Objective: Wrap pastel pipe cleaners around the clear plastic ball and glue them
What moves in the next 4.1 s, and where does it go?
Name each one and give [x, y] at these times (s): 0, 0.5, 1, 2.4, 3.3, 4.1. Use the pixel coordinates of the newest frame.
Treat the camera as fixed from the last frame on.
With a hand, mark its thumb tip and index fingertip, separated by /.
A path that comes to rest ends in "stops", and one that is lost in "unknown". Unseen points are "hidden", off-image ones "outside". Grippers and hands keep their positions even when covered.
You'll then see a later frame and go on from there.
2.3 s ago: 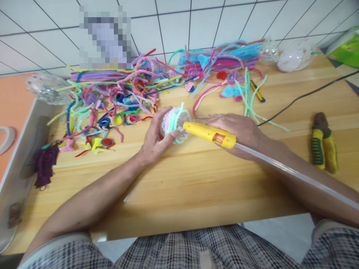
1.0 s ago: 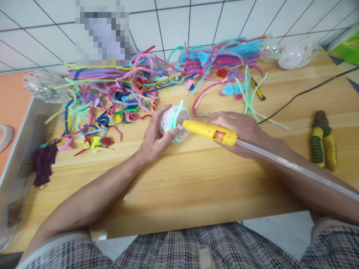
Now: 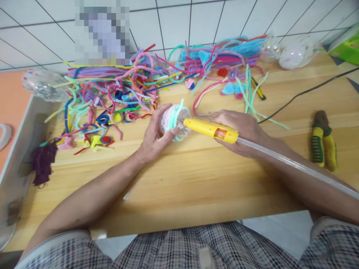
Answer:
left hand: [176, 133]/[170, 106] [176, 133]/[170, 106] [177, 134]/[171, 106] [182, 139]/[176, 109] stops
right hand: [209, 132]/[206, 130] [209, 133]/[207, 131] [209, 133]/[209, 131] [220, 136]/[221, 137] [219, 138]/[220, 136] [217, 137]/[216, 133]

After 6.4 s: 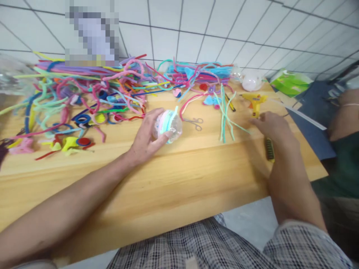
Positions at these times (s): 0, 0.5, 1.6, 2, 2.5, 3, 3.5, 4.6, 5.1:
left hand: [170, 135]/[165, 111] [171, 135]/[167, 111] [172, 135]/[167, 111] [171, 135]/[166, 111] [165, 131]/[166, 110] [171, 138]/[165, 110] [168, 134]/[164, 113] [171, 135]/[162, 118] [168, 134]/[161, 118]
right hand: [249, 123]/[252, 126] [175, 145]/[161, 132] [175, 144]/[165, 125] [176, 142]/[163, 128] [173, 141]/[164, 124] [171, 140]/[166, 123] [169, 143]/[166, 125] [171, 146]/[169, 125] [172, 146]/[171, 124]

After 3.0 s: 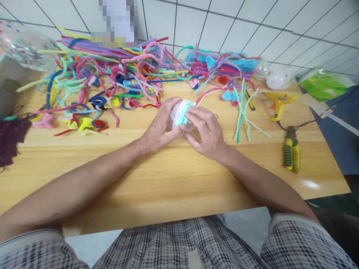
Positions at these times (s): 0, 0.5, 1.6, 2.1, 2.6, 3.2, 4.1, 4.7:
clear plastic ball wrapped in pastel pipe cleaners: [183, 117] [183, 119] [182, 121] [181, 121] [184, 123] [186, 124] stops
left hand: [186, 131]/[183, 100] [184, 126]/[181, 103] [187, 127]/[179, 108] [184, 126]/[178, 108] [187, 129]/[183, 111] [188, 131]/[186, 113] stops
right hand: [185, 133]/[184, 114] [183, 135]/[184, 115] [184, 139]/[187, 115] [185, 139]/[189, 115] [192, 131]/[188, 116] [193, 130]/[189, 119] [194, 129]/[191, 121] [194, 127]/[192, 124]

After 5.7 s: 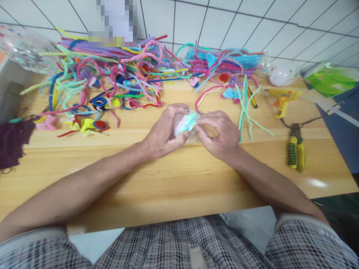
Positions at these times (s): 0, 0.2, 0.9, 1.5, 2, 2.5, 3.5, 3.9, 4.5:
left hand: [188, 135]/[188, 114] [188, 136]/[188, 114] [187, 128]/[180, 113] [186, 125]/[183, 108] [186, 124]/[186, 110] [183, 123]/[188, 111] [187, 125]/[187, 108] [186, 125]/[186, 106] [184, 123]/[188, 106]
right hand: [194, 125]/[194, 123] [195, 125]/[195, 124] [190, 136]/[189, 124] [189, 137]/[186, 126] [190, 138]/[190, 121] [189, 139]/[187, 125] [189, 135]/[187, 122] [189, 136]/[191, 119] [187, 137]/[187, 123]

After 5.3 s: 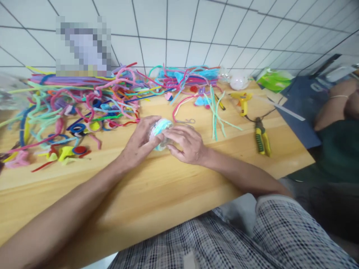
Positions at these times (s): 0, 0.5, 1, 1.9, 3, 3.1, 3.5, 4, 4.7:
yellow hot glue gun: [243, 99] [243, 99] [231, 109] [198, 136] [198, 142] stops
right hand: [168, 145]/[160, 136] [206, 120]/[210, 110] unknown

